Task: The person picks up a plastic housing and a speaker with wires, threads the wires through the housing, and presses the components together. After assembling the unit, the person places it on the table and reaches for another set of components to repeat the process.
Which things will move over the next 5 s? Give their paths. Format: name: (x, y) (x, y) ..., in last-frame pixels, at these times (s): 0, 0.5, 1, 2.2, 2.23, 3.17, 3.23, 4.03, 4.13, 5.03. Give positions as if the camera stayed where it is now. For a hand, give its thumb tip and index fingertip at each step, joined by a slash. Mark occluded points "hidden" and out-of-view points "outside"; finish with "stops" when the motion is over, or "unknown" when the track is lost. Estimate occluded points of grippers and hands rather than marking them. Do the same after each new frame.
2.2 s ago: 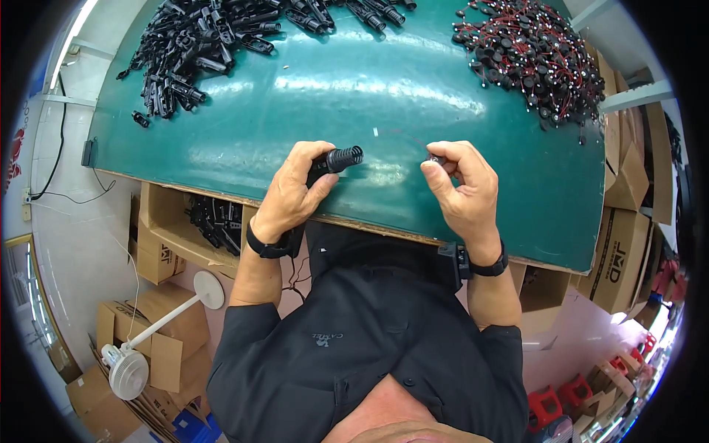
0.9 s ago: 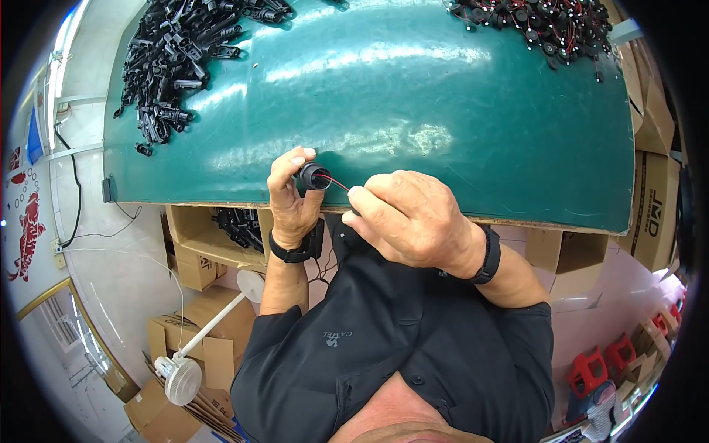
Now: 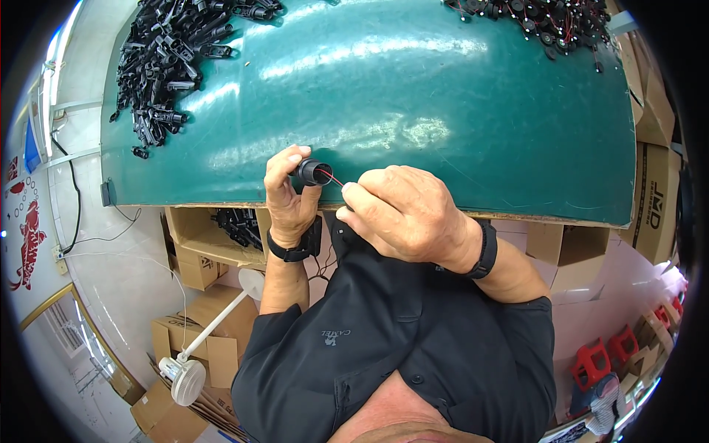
black plastic housing: (311, 173) (331, 178) (340, 181) (346, 194) (346, 194) (266, 146) (272, 145) (210, 203) (207, 226) (247, 116)
round black speaker with wires: (346, 188) (366, 172) (378, 168) (381, 182) (381, 182) hidden hidden hidden hidden hidden
left hand: (326, 177)/(296, 159) (334, 186)/(320, 160) (338, 197)/(327, 165) (343, 217)/(335, 177) (343, 217)/(335, 177) (254, 157)/(253, 138) (255, 155)/(256, 137) (217, 214)/(204, 201) (214, 236)/(200, 223) (235, 118)/(238, 104)
right hand: (349, 208)/(349, 192) (363, 185)/(370, 173) (379, 161)/(376, 168) (379, 195)/(371, 169) (378, 195)/(370, 169) (391, 191)/(388, 167) (392, 191)/(389, 167) (388, 190)/(385, 168) (388, 190)/(384, 169) (460, 23)/(461, 7)

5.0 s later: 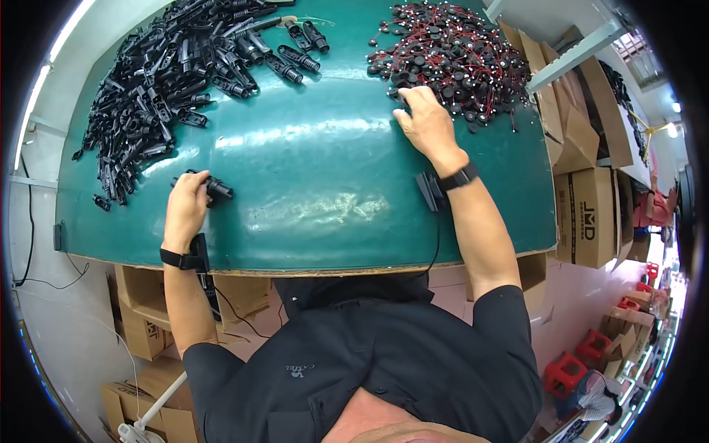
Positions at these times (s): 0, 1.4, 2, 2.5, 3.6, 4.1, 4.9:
black plastic housing: (213, 188) (288, 223) (300, 229) (308, 231) (310, 232) (314, 233) (317, 232)
round black speaker with wires: (401, 100) (385, 195) (360, 202) (349, 210) stops
left hand: (202, 188)/(206, 175) (288, 239)/(282, 215) (300, 245)/(291, 221) (308, 247)/(299, 222) (311, 249)/(303, 222) (315, 249)/(306, 223) (318, 248)/(309, 220)
right hand: (398, 110)/(401, 96) (384, 198)/(378, 186) (373, 201)/(360, 194) (366, 211)/(351, 205) (366, 222)/(348, 215) (366, 219)/(349, 213) (358, 220)/(349, 212)

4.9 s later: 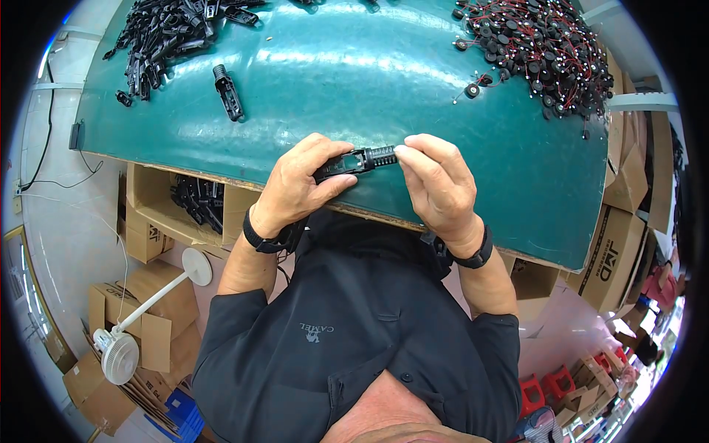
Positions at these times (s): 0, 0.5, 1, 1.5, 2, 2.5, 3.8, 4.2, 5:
black plastic housing: (354, 162) (354, 163) (349, 168) (350, 171) (347, 173) (349, 169) (251, 150) hidden hidden
black plastic housing: (228, 93) (228, 93) (228, 93) (228, 93) (228, 93) (228, 93) (228, 93) (228, 93) (274, 131)
round black speaker with wires: (401, 152) (401, 156) (397, 163) (395, 166) (392, 171) (391, 171) hidden hidden hidden
round black speaker with wires: (472, 91) (472, 91) (472, 91) (472, 91) (472, 91) (472, 91) (472, 91) (472, 91) (474, 109)
left hand: (350, 181)/(350, 146) (346, 184)/(347, 148) (340, 190)/(341, 151) (339, 192)/(341, 155) (338, 194)/(340, 158) (337, 194)/(342, 157) (249, 169)/(242, 147) (181, 172)/(167, 151) (268, 148)/(268, 119)
right hand: (406, 162)/(401, 149) (401, 164)/(402, 140) (395, 173)/(395, 152) (394, 176)/(391, 155) (393, 179)/(389, 162) (387, 182)/(387, 160) (382, 185)/(384, 163) (393, 178)/(394, 158) (466, 118)/(466, 104)

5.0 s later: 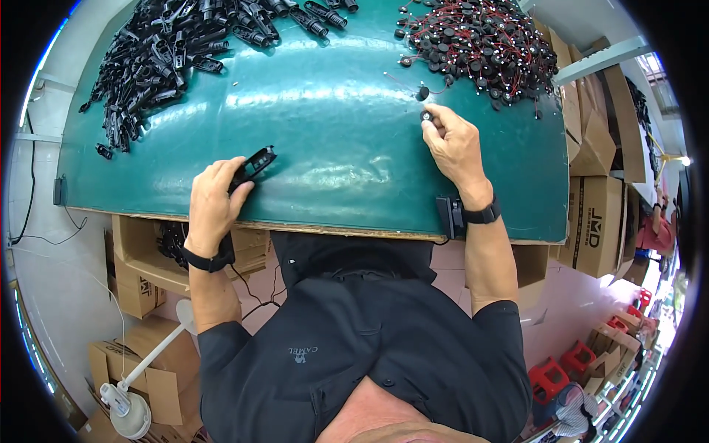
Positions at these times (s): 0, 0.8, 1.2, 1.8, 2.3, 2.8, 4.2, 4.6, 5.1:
black plastic housing: (250, 167) (300, 175) (300, 175) (304, 179) (306, 185) (287, 177) (296, 191) (298, 205) (314, 213)
round black speaker with wires: (427, 116) (410, 142) (408, 135) (403, 152) (382, 164) (391, 159) (380, 164) (383, 209) (365, 226)
left hand: (247, 185)/(243, 158) (287, 191)/(287, 162) (288, 190)/(288, 163) (292, 195)/(290, 166) (298, 203)/(293, 172) (267, 178)/(273, 154) (288, 206)/(293, 173) (300, 216)/(288, 192) (315, 223)/(299, 201)
right hand: (422, 127)/(419, 114) (409, 141)/(409, 131) (405, 141)/(405, 130) (400, 157)/(401, 142) (383, 170)/(381, 154) (388, 163)/(389, 149) (382, 172)/(379, 155) (372, 224)/(373, 221) (356, 247)/(354, 245)

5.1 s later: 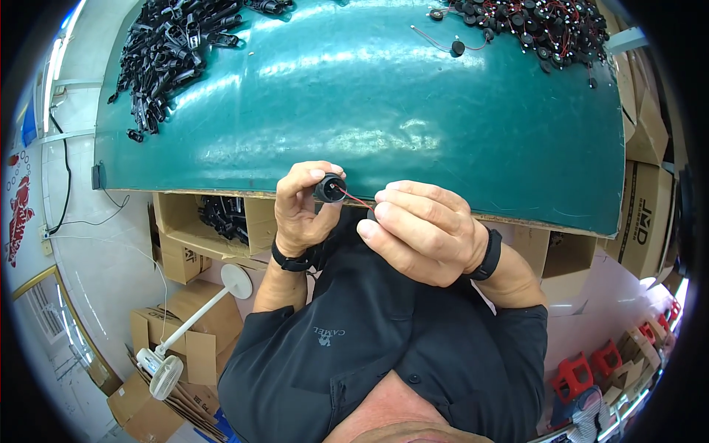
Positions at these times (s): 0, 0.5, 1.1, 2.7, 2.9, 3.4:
black plastic housing: (329, 188) (342, 186) (351, 189) (347, 193) (322, 172) (292, 131)
round black speaker with wires: (374, 208) (377, 183) (387, 176) (382, 182) hidden hidden
left hand: (340, 195)/(317, 174) (340, 199)/(335, 170) (344, 208)/(353, 170) (335, 209)/(355, 174) (311, 189)/(325, 153) (264, 131)/(272, 125)
right hand: (375, 227)/(369, 226) (383, 194)/(375, 178) (387, 191)/(384, 163) (389, 191)/(380, 173) (389, 185)/(383, 165) (393, 189)/(388, 166)

